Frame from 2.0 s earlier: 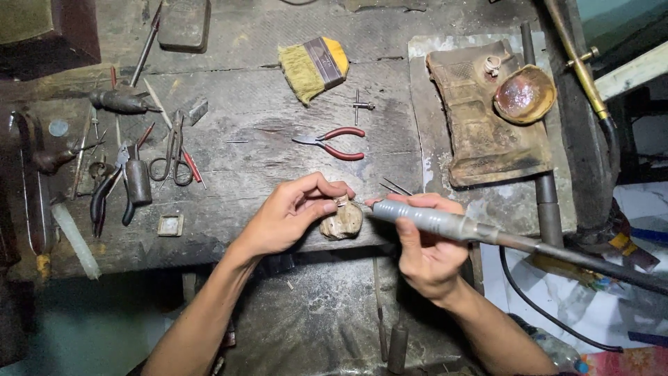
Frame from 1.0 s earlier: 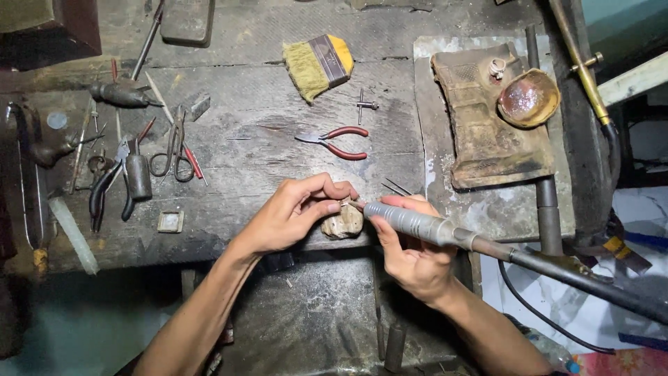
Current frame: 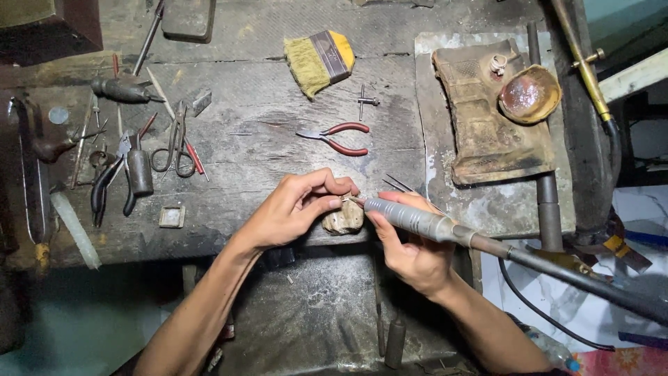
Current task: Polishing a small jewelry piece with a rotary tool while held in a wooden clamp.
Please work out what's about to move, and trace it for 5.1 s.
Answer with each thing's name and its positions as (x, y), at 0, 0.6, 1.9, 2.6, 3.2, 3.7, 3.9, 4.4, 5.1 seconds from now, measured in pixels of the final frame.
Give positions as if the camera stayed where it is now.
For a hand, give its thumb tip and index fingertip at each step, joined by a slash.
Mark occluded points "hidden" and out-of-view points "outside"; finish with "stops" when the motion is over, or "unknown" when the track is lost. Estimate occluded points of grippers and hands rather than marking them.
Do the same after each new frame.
gray rotary tool handpiece: (420, 221) (432, 225) (428, 223) (425, 217) (428, 216) (456, 214) (455, 208) (453, 208) (446, 205)
small metal ring: (347, 197) (347, 197) (347, 197) (348, 198) (349, 198) (346, 196) (346, 195) (337, 188) (332, 185)
left hand: (342, 201)/(345, 197) (338, 200)/(345, 195) (341, 204)/(343, 196) (343, 203)/(346, 197) (343, 203)/(346, 198) (341, 201)/(348, 193) (341, 201)/(350, 191) (330, 185)/(341, 172) (322, 173)/(329, 181)
right hand: (369, 216)/(385, 203) (390, 214)/(400, 203) (389, 212)/(401, 204) (374, 210)/(384, 200) (376, 207)/(384, 198) (419, 205)/(438, 196) (415, 200)/(461, 187) (413, 200)/(459, 190) (414, 199)/(450, 189)

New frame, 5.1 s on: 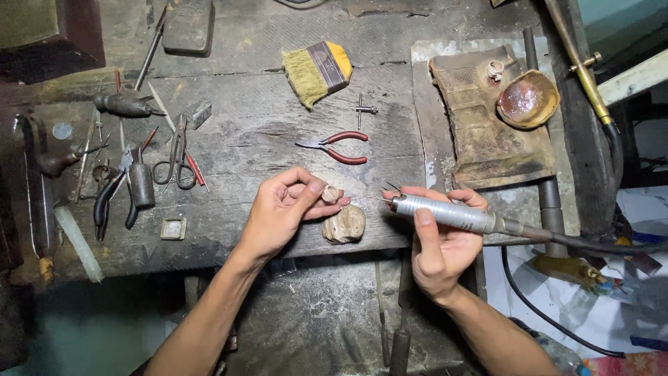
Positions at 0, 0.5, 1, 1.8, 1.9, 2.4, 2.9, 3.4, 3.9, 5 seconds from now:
gray rotary tool handpiece: (445, 213) (438, 209) (431, 224) (425, 228) (424, 228) (424, 228) (423, 226) (422, 224) (421, 225) (453, 224)
small metal ring: (331, 194) (336, 194) (343, 204) stops
left hand: (320, 183)/(327, 190) (330, 192)/(331, 178) (339, 212)/(348, 191) (339, 210)/(346, 201) stops
right hand: (412, 208)/(448, 197) (421, 205)/(426, 187) (402, 216)/(419, 210) (385, 219)/(412, 216) (383, 219)/(410, 215) (383, 220)/(408, 214) (382, 222)/(399, 211) (378, 218)/(391, 209) (373, 219)/(386, 209) (416, 211)/(426, 199)

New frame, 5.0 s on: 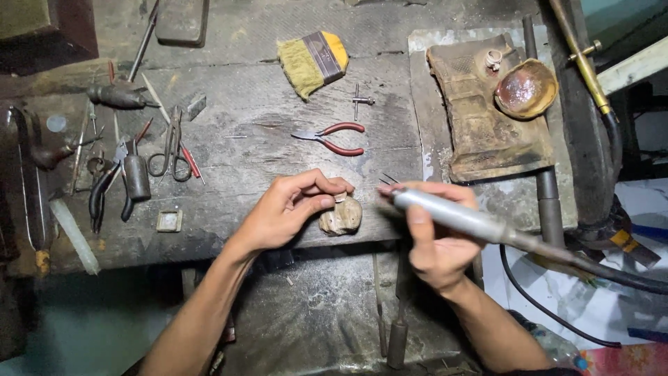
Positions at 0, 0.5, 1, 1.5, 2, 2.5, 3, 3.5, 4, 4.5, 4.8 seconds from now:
gray rotary tool handpiece: (449, 214) (456, 197) (424, 216) (421, 219) (417, 220) (415, 223) (417, 218) (416, 218) (431, 220) (422, 218) (418, 217)
right hand: (412, 202)/(422, 190) (443, 197)/(474, 176) (391, 212)/(417, 204) (384, 215)/(411, 208) (385, 216)/(407, 206) (368, 216)/(382, 202) (372, 213)/(385, 201) (369, 212)/(380, 200) (391, 211)/(400, 200) (380, 210)/(391, 203) (373, 210)/(382, 201)

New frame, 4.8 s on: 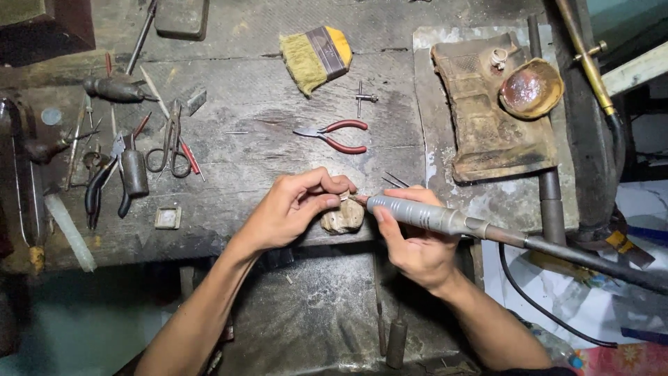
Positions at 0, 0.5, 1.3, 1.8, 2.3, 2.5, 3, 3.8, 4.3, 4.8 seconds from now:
gray rotary tool handpiece: (422, 216) (418, 219) (446, 215) (440, 210) (430, 210) (429, 216) (427, 218) (424, 218) (446, 221) (454, 199)
small metal ring: (344, 195) (344, 196) (336, 187) (326, 181) (337, 189) (342, 195) (344, 196) (345, 198) (346, 196) (343, 191)
left hand: (339, 200)/(342, 195) (341, 200)/(341, 197) (328, 184)/(337, 172) (317, 171)/(329, 168) (334, 192)/(342, 175) (338, 203)/(348, 177) (337, 202)/(342, 193) (340, 205)/(341, 201) (339, 203)/(344, 195) (338, 202)/(344, 177)
right hand: (376, 209)/(386, 200) (372, 210)/(380, 200) (410, 202)/(421, 192) (406, 201)/(415, 192) (395, 204)/(408, 195) (389, 207)/(402, 198) (387, 207)/(401, 201) (375, 211)/(385, 201) (401, 206)/(410, 197) (413, 192)/(421, 176)

